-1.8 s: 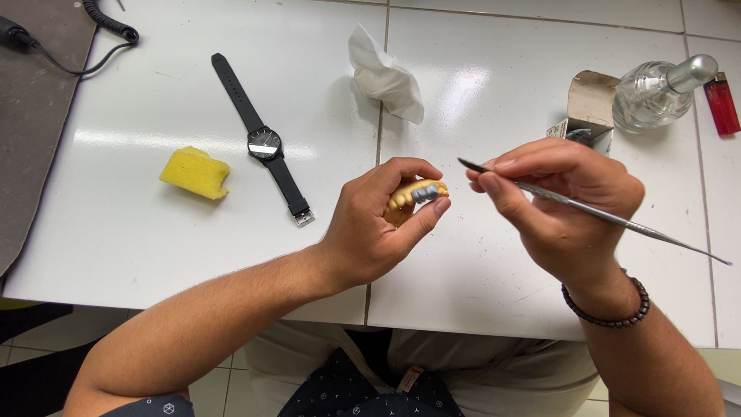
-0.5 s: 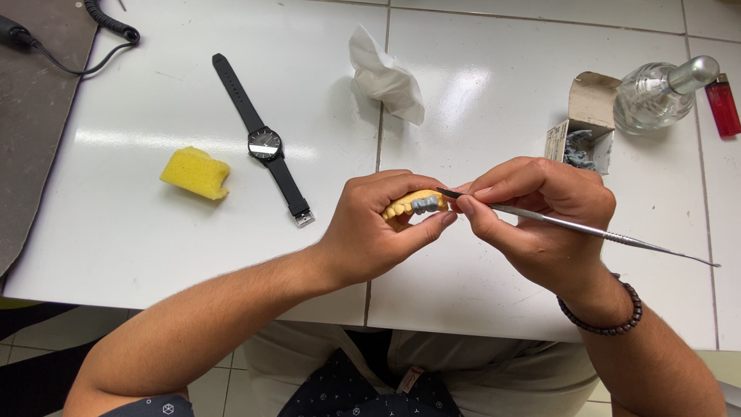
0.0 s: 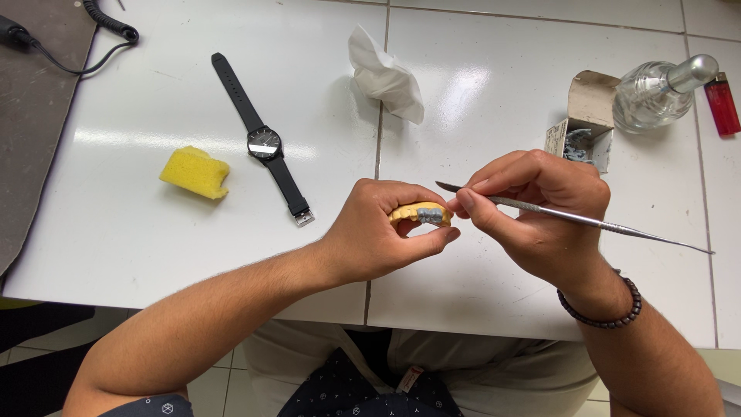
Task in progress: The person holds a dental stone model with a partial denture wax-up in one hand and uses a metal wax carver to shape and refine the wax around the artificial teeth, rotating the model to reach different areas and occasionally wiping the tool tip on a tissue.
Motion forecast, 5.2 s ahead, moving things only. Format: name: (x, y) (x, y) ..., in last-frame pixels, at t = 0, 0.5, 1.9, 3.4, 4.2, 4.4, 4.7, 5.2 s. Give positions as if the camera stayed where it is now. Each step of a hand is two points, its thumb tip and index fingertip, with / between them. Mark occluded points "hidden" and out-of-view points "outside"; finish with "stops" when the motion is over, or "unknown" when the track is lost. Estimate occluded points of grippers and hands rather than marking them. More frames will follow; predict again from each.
metal wax carver: (574, 218) (575, 216) (559, 265) (570, 255) (565, 253) (568, 253) (566, 253) (573, 252)
left hand: (452, 237)/(452, 222) (448, 222)/(448, 203) (443, 214)/(437, 189) (435, 225)/(421, 215) stops
right hand: (468, 191)/(483, 189) (466, 193)/(481, 191) (447, 214)/(467, 220) (449, 225)/(470, 234) (445, 223)/(468, 234) (447, 225)/(468, 233) (445, 226)/(466, 234) (447, 221)/(473, 233)

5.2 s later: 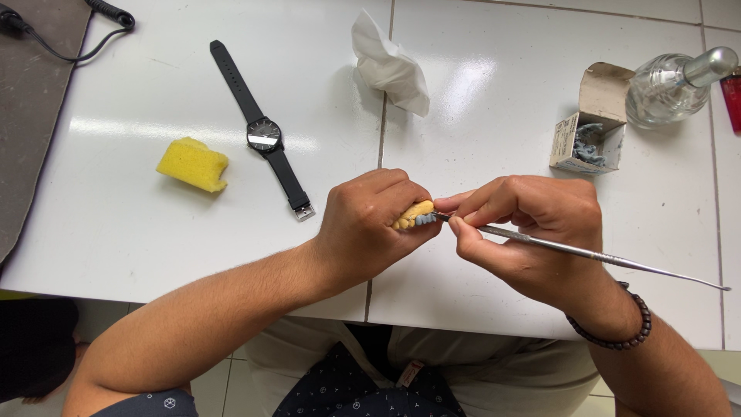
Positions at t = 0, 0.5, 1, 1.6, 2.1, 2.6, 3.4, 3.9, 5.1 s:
metal wax carver: (580, 251) (572, 254) (580, 251) (585, 248) (574, 250) (578, 254) (581, 254) (624, 199) (579, 214)
left hand: (437, 222)/(423, 211) (438, 222)/(424, 212) (437, 223)/(423, 212) (438, 224)/(425, 213) (438, 224)/(424, 213) (441, 224)/(427, 215) (441, 227)/(425, 217) (455, 246)/(431, 243) (442, 218)/(422, 217)
right hand: (451, 217)/(477, 230) (449, 223)/(468, 231) (455, 220)/(472, 230) (455, 220)/(478, 232) (453, 225)/(471, 235) (453, 223)/(472, 231) (454, 224)/(474, 231) (532, 166)/(521, 168) (461, 209)/(467, 197)

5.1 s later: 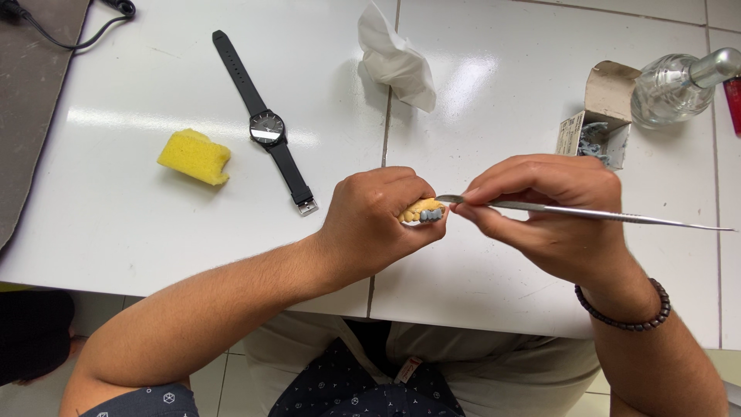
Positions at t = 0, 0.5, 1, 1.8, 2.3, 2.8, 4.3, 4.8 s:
yellow dental model with blue wax: (421, 211) (422, 211) (419, 211) (420, 214) (419, 215) (420, 214) (424, 219) (433, 262)
metal wax carver: (585, 213) (593, 212) (583, 227) (581, 225) (577, 227) (580, 228) (621, 214) (641, 213)
left hand: (445, 215)/(425, 214) (439, 218)/(425, 211) (436, 218)/(422, 212) (435, 220)/(420, 214) (437, 221)/(420, 214) (437, 221)/(422, 214) (455, 242)/(432, 238) (471, 274)/(444, 264)
right hand: (465, 207)/(471, 194) (465, 211)/(483, 214) (454, 208)/(475, 218) (454, 212)/(471, 220) (449, 217)/(467, 222) (451, 213)/(470, 220) (500, 179)/(518, 182) (552, 178)/(505, 167)

